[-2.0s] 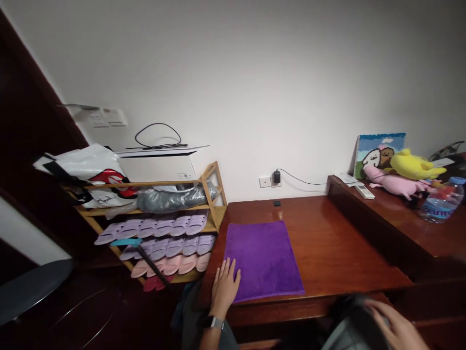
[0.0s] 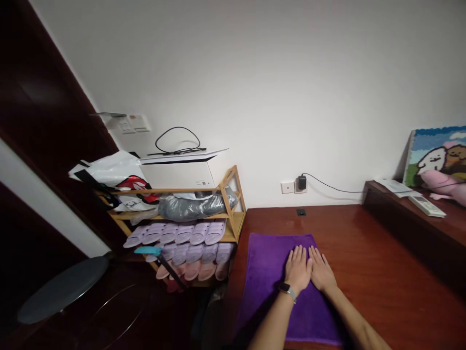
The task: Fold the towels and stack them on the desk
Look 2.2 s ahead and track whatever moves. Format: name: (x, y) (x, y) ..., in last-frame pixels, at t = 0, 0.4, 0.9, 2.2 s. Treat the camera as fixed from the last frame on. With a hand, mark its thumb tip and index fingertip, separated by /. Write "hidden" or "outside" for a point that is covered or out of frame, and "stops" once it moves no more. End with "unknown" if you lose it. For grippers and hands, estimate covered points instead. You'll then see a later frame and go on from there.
left hand: (307, 260)/(304, 247) (264, 265)/(258, 253) (276, 259)/(273, 246) (267, 290)/(262, 273)
right hand: (307, 262)/(307, 249) (306, 261)/(309, 249) (301, 246)/(304, 237) (312, 285)/(313, 268)

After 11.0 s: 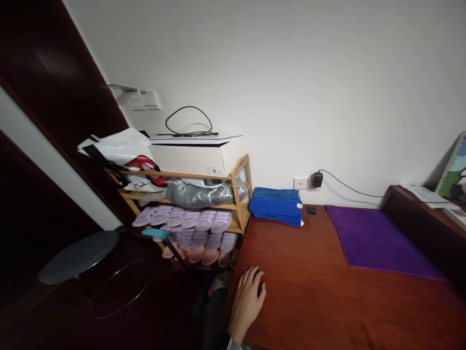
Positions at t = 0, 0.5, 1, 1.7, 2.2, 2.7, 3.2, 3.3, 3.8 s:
bright blue towel with white tag: (277, 209) (277, 209) (277, 209) (273, 208) (295, 271) (317, 304) (319, 312) stops
left hand: (259, 284)/(264, 273) (260, 283)/(264, 272) (260, 284)/(264, 273) (259, 288)/(264, 272) (266, 292)/(271, 299) (302, 347)/(292, 305) (303, 343)/(284, 298) (301, 341)/(278, 294) (301, 346)/(305, 342)

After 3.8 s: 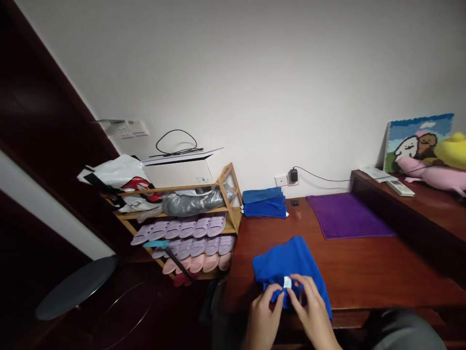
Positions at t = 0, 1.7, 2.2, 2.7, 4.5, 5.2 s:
bright blue towel with white tag: (293, 268) (274, 308) (269, 307) (326, 265) (312, 263) (312, 263)
left hand: (280, 292)/(284, 291) (182, 259)/(179, 255) (188, 264)/(185, 261) (222, 213)/(219, 215) (229, 307)/(231, 302) (257, 247)/(256, 237)

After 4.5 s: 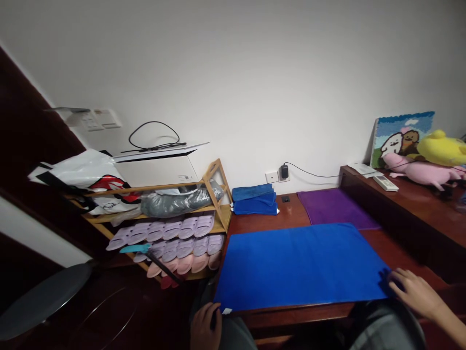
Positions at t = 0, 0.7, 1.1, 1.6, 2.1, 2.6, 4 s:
left hand: (217, 312)/(220, 306) (247, 247)/(246, 236) stops
right hand: (381, 275)/(381, 276) (286, 250)/(286, 238) (289, 240)/(291, 229) (346, 232)/(349, 223) (281, 240)/(281, 229) (348, 234)/(350, 224) (350, 236)/(352, 226)

